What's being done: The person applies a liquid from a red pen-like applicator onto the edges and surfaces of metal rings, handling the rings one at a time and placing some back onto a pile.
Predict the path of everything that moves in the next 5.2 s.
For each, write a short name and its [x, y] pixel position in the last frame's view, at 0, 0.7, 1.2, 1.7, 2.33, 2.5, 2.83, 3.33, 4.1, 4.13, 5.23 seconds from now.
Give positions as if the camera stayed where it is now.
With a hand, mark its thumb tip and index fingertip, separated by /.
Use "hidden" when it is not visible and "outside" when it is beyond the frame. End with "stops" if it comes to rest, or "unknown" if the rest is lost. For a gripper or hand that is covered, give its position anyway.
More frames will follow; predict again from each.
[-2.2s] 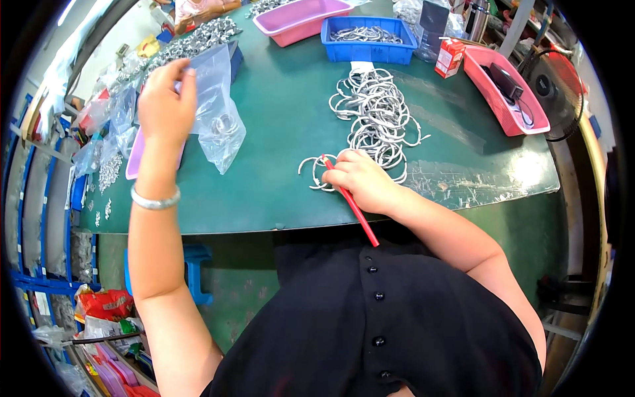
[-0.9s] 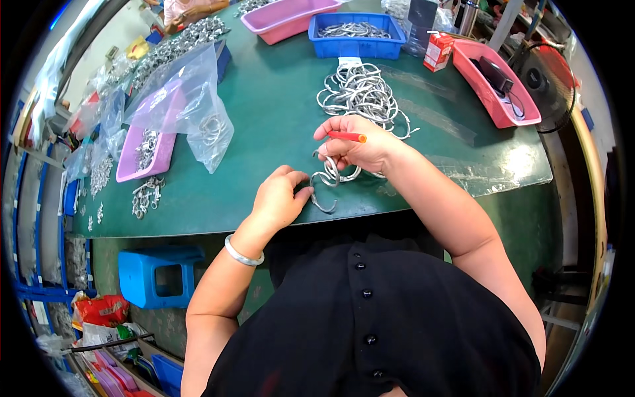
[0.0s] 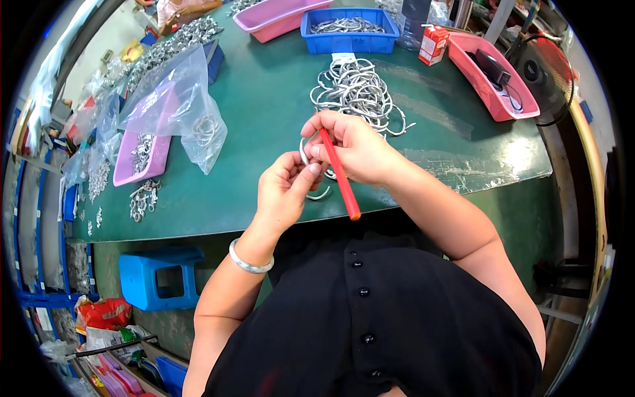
red pencil-like applicator: [339, 173] [372, 173] [398, 136] [389, 136] [386, 136] [389, 133] [387, 135] [392, 132] [398, 159] [397, 159] [364, 194]
left hand: [312, 163]/[315, 160] [288, 157]/[300, 154] [289, 159]/[302, 162] [291, 159]/[303, 166] unknown
right hand: [312, 148]/[307, 138] [344, 142]/[343, 131] [346, 160]/[347, 160] [340, 165]/[345, 167] [335, 169]/[343, 171] [335, 163]/[342, 166] [338, 167]/[344, 171] [339, 156]/[343, 162] [344, 152]/[342, 134] [344, 152]/[343, 133] [344, 173]/[343, 153]

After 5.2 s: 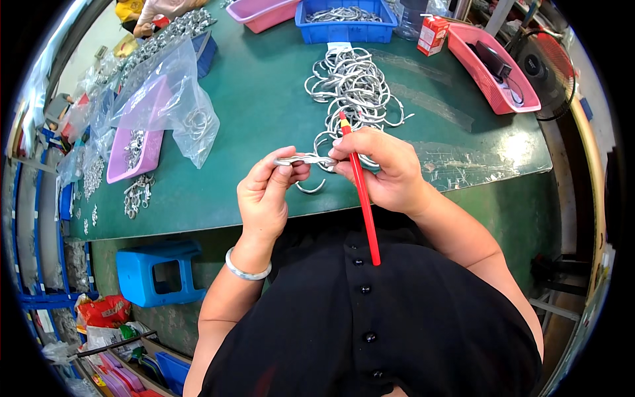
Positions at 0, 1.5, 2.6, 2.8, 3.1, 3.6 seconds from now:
red pencil-like applicator: [361, 189] [374, 178] [370, 182] [379, 171] [382, 174] [407, 153]
hinged metal ring: [306, 160] [124, 70] hidden hidden hidden hidden
hinged metal ring: [311, 177] [311, 177] [309, 164] [309, 166] [306, 159] [297, 157]
left hand: [285, 165]/[291, 148] [114, 68]/[114, 63] [296, 155]/[294, 160] [290, 156]/[291, 165] [280, 152]/[286, 162] [270, 157]/[279, 164]
right hand: [340, 166]/[339, 146] [340, 168]/[336, 148] [339, 179]/[336, 166] [337, 167]/[334, 151] [340, 166]/[333, 153] [366, 149]/[347, 142]

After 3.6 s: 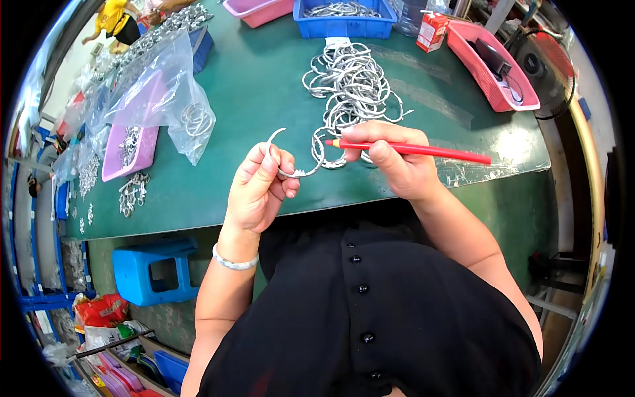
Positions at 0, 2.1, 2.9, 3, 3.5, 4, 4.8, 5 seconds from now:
red pencil-like applicator: [409, 150] [403, 159] [393, 139] [394, 139] [397, 131] [398, 131] [379, 196] [380, 196]
hinged metal ring: [296, 153] [302, 158] [301, 155] [303, 153] [309, 149] [309, 148] [295, 166] [296, 168]
left hand: [267, 154]/[277, 160] [273, 155]/[282, 161] [273, 159]/[280, 163] [272, 158]/[283, 160] [273, 155]/[290, 149] [277, 160]/[292, 148] [279, 163]/[286, 143] [277, 163]/[282, 141]
right hand: [367, 146]/[347, 138] [329, 180]/[343, 175] [334, 142]/[330, 128] [334, 142]/[334, 126] [338, 136]/[338, 121] [340, 135]/[340, 120] [327, 185]/[326, 160] [331, 186]/[332, 157]

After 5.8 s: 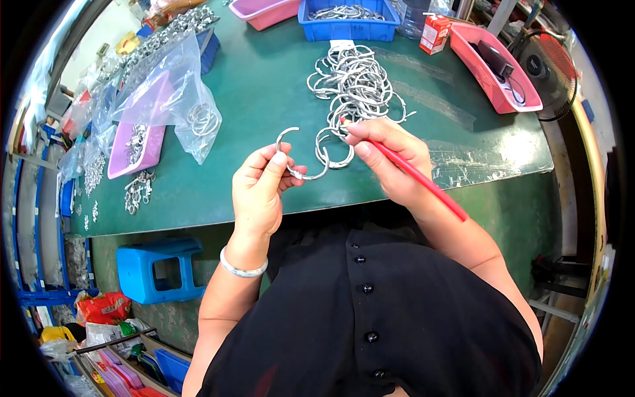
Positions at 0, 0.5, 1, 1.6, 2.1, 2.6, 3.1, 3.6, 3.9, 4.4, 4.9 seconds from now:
red pencil-like applicator: [406, 167] [407, 175] [400, 188] [409, 166] [401, 185] [401, 185] [417, 166] [430, 163] [437, 159] [440, 160] [445, 158]
hinged metal ring: [302, 154] [308, 154] [307, 153] [306, 153] [306, 154] [306, 153] [302, 150] [123, 66] hidden hidden hidden
left hand: [281, 154]/[286, 147] [285, 153]/[292, 150] [285, 154]/[292, 150] [283, 154]/[290, 150] [282, 153]/[290, 151] [283, 153]/[290, 150] [277, 153]/[284, 148] [125, 74]/[122, 69] [134, 74]/[132, 62] [312, 134]/[308, 123] [312, 137]/[312, 140]
right hand: [355, 151]/[351, 132] [342, 180]/[350, 175] [334, 185]/[345, 181] [348, 167]/[350, 162] [336, 184]/[346, 179] [335, 183]/[346, 178] [358, 164]/[361, 159] [378, 154]/[379, 154] [387, 148]/[390, 149] [392, 148]/[394, 150] [411, 142]/[398, 135]

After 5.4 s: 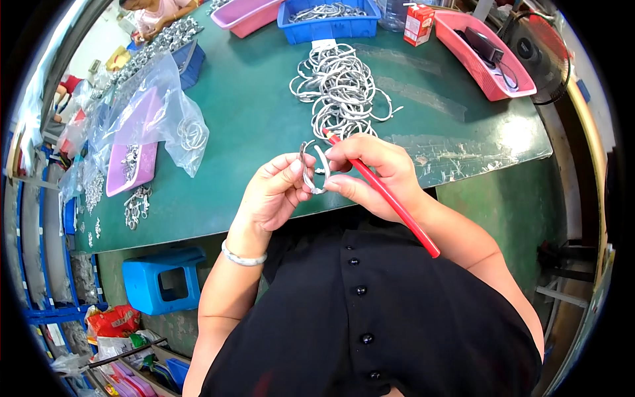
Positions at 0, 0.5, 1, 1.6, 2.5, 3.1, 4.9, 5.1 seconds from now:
red pencil-like applicator: [383, 192] [389, 188] [396, 179] [472, 151] [459, 155] [458, 151] [220, 126] [222, 126]
clear plastic bag: [165, 110] [165, 110] [165, 110] [165, 110] [176, 126] [175, 138] [168, 121] [173, 121]
hinged metal ring: [315, 167] [319, 166] [322, 161] [420, 121] [443, 129] stops
bunch of metal rings: [192, 135] [192, 135] [192, 135] [191, 134] [190, 132] [188, 133] [163, 113] [132, 113]
left hand: [296, 159]/[308, 160] [296, 163]/[313, 158] [298, 163]/[307, 160] [185, 117]/[184, 105] [197, 132]/[194, 126] [187, 142]/[189, 138] [159, 122]/[164, 117] [131, 121]/[139, 110]
right hand: [331, 183]/[334, 159] [334, 177]/[338, 155] [349, 160]/[347, 138] [439, 124]/[443, 108] [460, 135]/[465, 115] [457, 131]/[460, 111] [213, 139]/[208, 109] [213, 125]/[211, 107]

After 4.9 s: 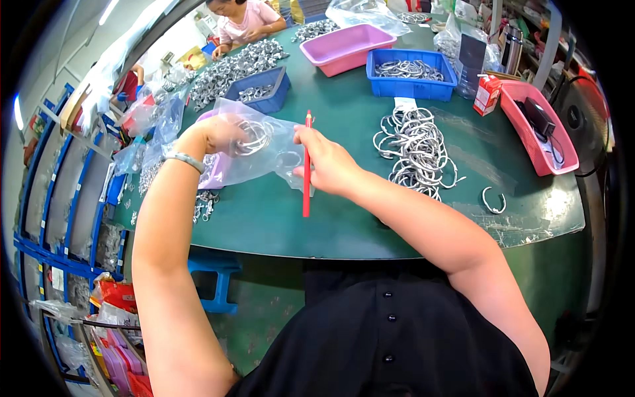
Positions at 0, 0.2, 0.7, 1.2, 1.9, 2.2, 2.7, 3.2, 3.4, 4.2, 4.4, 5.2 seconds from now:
red pencil-like applicator: [308, 165] [305, 163] [321, 160] [354, 177] [362, 234] [362, 236] [352, 245] [358, 248] [370, 237] [367, 246] [362, 247] [383, 239]
clear plastic bag: [260, 147] [264, 148] [269, 138] [247, 157] [247, 157] [247, 157] [247, 157] [247, 157] [247, 157] [247, 157] [247, 157] [243, 154]
bunch of metal rings: [252, 136] [223, 128] [280, 227] [323, 217] stops
hinged metal ring: hidden hidden hidden hidden hidden hidden [331, 235] [331, 236] [331, 228] [316, 235] [316, 235] [330, 224]
left hand: [245, 143]/[249, 139] [219, 133]/[227, 125] [271, 222]/[285, 207] [310, 213]/[306, 197] [310, 205]/[311, 205] [310, 209]/[310, 208] [319, 230]/[317, 234] [322, 233]/[323, 242] [318, 233]/[322, 241] [320, 237]/[330, 232] [324, 238]/[336, 233] [187, 165]/[187, 161]
right hand: [298, 174]/[300, 147] [297, 159]/[299, 143] [311, 157]/[316, 143] [344, 171]/[345, 156] [355, 230]/[355, 215] [354, 232]/[353, 219] [348, 239]/[342, 235] [351, 242]/[343, 235] [355, 228]/[356, 216] [345, 243]/[343, 230] [339, 243]/[339, 231] [360, 224]/[360, 215]

